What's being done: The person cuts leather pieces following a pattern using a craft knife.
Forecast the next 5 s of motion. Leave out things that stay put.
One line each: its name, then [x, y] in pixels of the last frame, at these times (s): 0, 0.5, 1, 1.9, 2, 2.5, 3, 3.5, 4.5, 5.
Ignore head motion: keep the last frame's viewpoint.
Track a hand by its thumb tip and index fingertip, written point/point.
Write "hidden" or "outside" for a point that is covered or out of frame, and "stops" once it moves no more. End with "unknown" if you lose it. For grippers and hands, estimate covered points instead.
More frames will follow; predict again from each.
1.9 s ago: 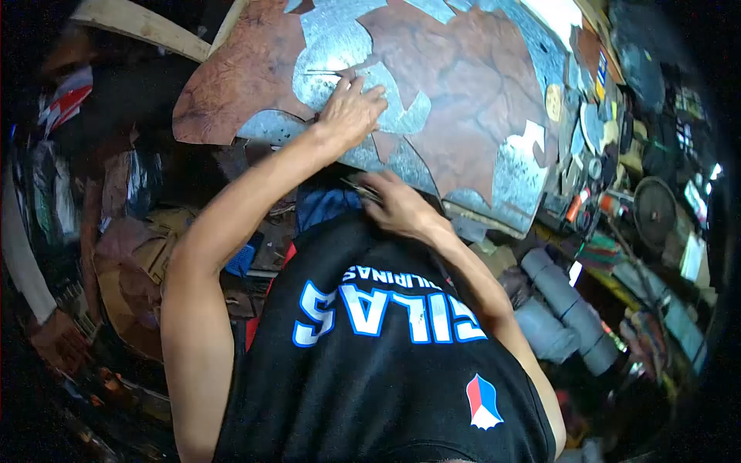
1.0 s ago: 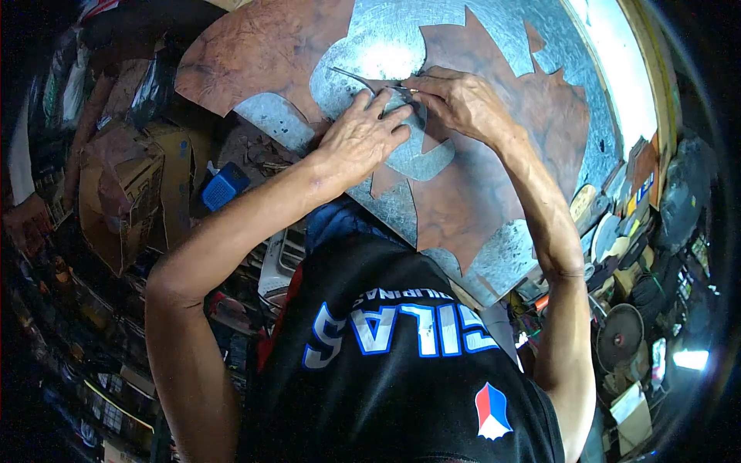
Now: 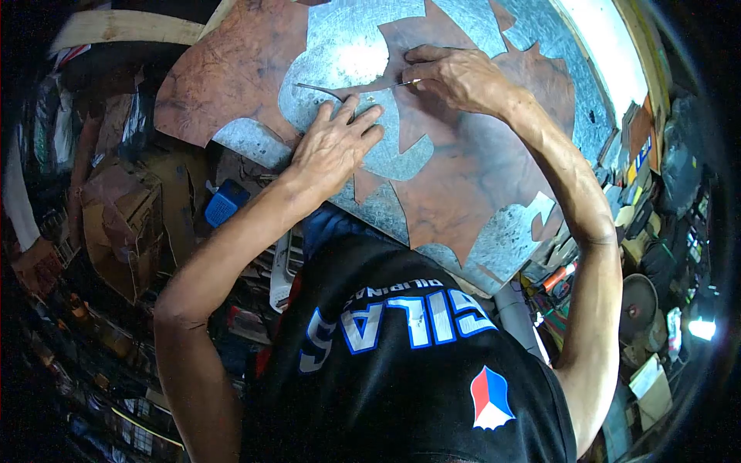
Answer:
craft knife: [411, 82] [403, 108] [398, 107] [404, 175] [403, 174] [409, 152] [439, 133] [448, 123] [438, 151] [444, 160]
left hand: [358, 157]/[376, 129] [369, 165]/[383, 125] [367, 165]/[384, 120] [370, 167]/[387, 121] [370, 167]/[386, 121] [368, 164]/[385, 121] [368, 166]/[386, 121] [369, 166]/[388, 121] [374, 147]/[418, 141] [376, 146]/[420, 140]
right hand: [422, 84]/[408, 75] [409, 124]/[408, 101] [409, 118]/[406, 100] [407, 187]/[411, 169] [408, 187]/[408, 169] [442, 151]/[415, 148] [456, 125]/[434, 124] [474, 120]/[448, 119] [448, 165]/[443, 147] [453, 175]/[449, 158]

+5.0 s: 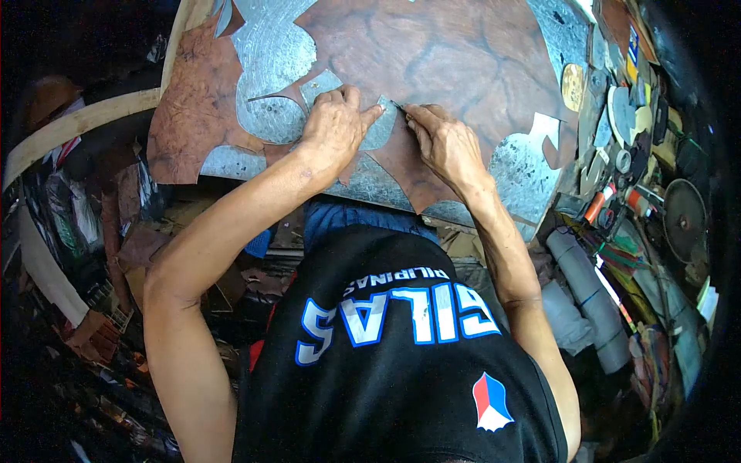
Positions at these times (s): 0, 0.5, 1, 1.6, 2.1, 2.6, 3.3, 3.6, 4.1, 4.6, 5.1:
craft knife: [404, 112] [403, 128] [393, 144] [373, 203] [380, 206] [330, 159] [359, 161] [363, 159] [380, 156] [391, 148] [400, 138]
left hand: [337, 126]/[377, 103] [339, 125]/[378, 104] [345, 133]/[379, 104] [344, 136]/[376, 102] [331, 137]/[335, 119] [324, 136]/[330, 107] [325, 134]/[333, 100] [348, 135]/[332, 100] [349, 135]/[332, 100] [348, 133]/[333, 99] [348, 140]/[331, 101]
right hand: [418, 123]/[409, 109] [410, 137]/[408, 120] [396, 151]/[402, 137] [373, 207]/[386, 194] [384, 215]/[380, 196] [352, 167]/[337, 156] [373, 164]/[359, 153] [374, 162]/[364, 150] [393, 158]/[382, 147] [405, 147]/[390, 141] [411, 137]/[394, 135]

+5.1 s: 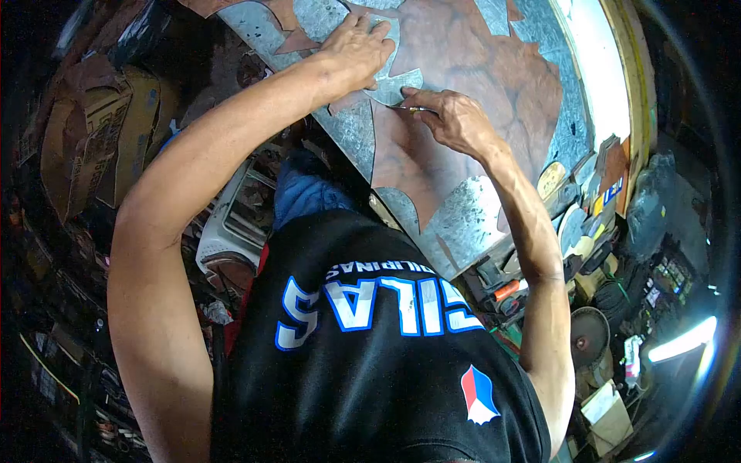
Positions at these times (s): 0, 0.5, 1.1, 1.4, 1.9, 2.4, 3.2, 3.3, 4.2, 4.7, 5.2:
craft knife: [413, 109] [413, 105] [422, 98] [431, 93] [402, 99] [404, 97] [451, 111] [450, 109] [484, 173] [508, 253] [525, 240]
V-shaped metal template: [387, 84] [387, 84] [387, 84] [387, 84] [372, 61] [377, 59] [482, 83] [487, 88] stops
V-shaped brown leather cutout: hidden hidden hidden hidden hidden hidden [378, 53] [378, 53] [440, 109] [495, 207] [505, 212]
left hand: [366, 82]/[381, 43] [366, 81]/[382, 43] [366, 81]/[382, 44] [366, 82]/[380, 46] [347, 118]/[346, 82] [340, 107]/[353, 92] [371, 69]/[352, 42] [367, 72]/[364, 50] [434, 94]/[439, 81] [397, 130]/[422, 114] [395, 128]/[421, 111]
right hand: [423, 114]/[410, 103] [428, 110]/[415, 101] [430, 103]/[416, 93] [438, 99]/[424, 89] [390, 106]/[411, 72] [394, 100]/[407, 68] [438, 113]/[463, 99] [436, 111]/[460, 96] [475, 155]/[466, 160] [501, 245]/[504, 243] [518, 234]/[515, 232]

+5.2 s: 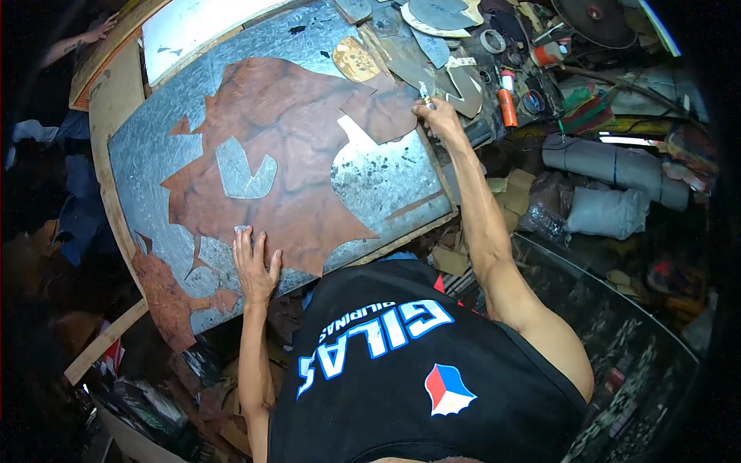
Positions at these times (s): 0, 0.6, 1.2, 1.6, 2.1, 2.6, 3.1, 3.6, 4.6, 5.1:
craft knife: [426, 97] [442, 174] [268, 198] [259, 190] [289, 124] [354, 63] [371, 25] [218, 195] [221, 217] [221, 215]
V-shaped metal template: [241, 175] [241, 175] [238, 179] [236, 175] [244, 131] stops
large brown leather hide: [284, 162] [277, 173] [274, 159] [276, 152] [267, 167] [270, 162] [269, 176] [272, 170] stops
V-shaped brown leather cutout: [394, 116] [399, 155] stops
half-round metal template: hidden hidden hidden hidden hidden hidden [337, 31] [212, 218] [199, 211] [198, 209]
left hand: [276, 252]/[262, 233] [281, 260]/[264, 241] [243, 311]/[231, 301] [199, 264]/[186, 258] [193, 228]/[198, 237] [195, 234]/[201, 245] [194, 270]/[198, 272] [186, 246]/[165, 239] [197, 227]/[168, 203] [195, 226]/[174, 201]
right hand: [415, 109]/[415, 109] [426, 173]/[429, 165] [268, 205]/[264, 178] [257, 200]/[251, 172] [283, 133]/[287, 113] [342, 77]/[361, 61] [353, 38]/[358, 29] [219, 210]/[216, 203] [218, 225]/[213, 202] [216, 224]/[212, 200]

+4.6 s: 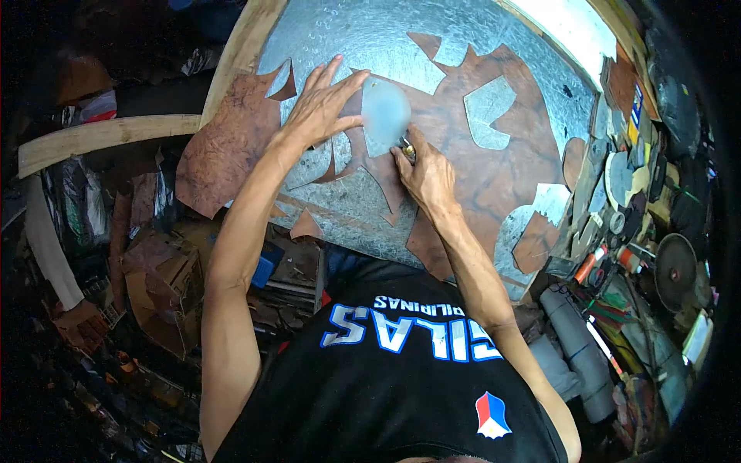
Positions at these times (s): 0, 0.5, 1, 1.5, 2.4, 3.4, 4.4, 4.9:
craft knife: [408, 149] [408, 147] [408, 144] [414, 146] [369, 94] [357, 116] [371, 203] [360, 192]
left hand: [367, 124]/[368, 73] [365, 121]/[373, 78] [364, 118]/[371, 69] [363, 118]/[371, 86] [433, 116]/[418, 99] [382, 124]/[388, 106] [350, 131]/[376, 117] [347, 130]/[374, 119]
right hand: [398, 152]/[411, 128] [396, 149]/[411, 125] [394, 149]/[411, 124] [401, 147]/[417, 124] [365, 102]/[372, 87] [359, 125]/[366, 112] [373, 212]/[378, 197] [368, 204]/[363, 173]

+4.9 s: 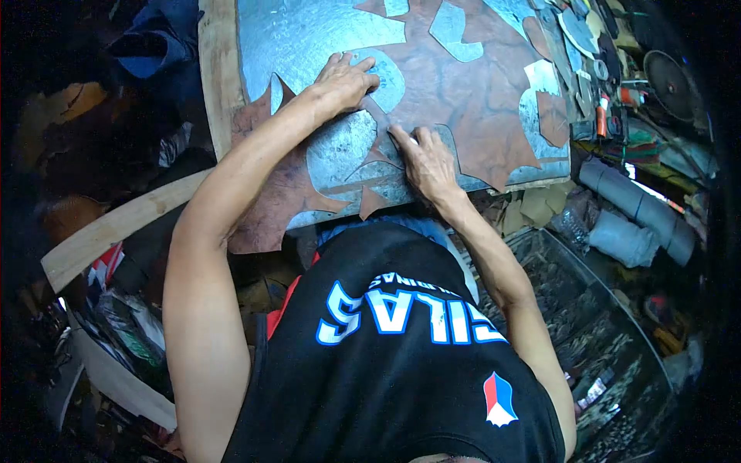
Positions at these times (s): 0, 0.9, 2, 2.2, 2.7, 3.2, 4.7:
craft knife: [399, 145] [492, 246] [373, 48] [379, 48] [397, 57] [413, 84] [368, 153]
left hand: [357, 105]/[372, 85] [375, 100]/[371, 85] [379, 106]/[374, 77] stops
right hand: [412, 152]/[394, 128] [488, 249]/[492, 230] [379, 45]/[366, 39] [385, 47]/[375, 42] [403, 55]/[392, 50] [418, 87]/[413, 80] [375, 127]/[385, 134]

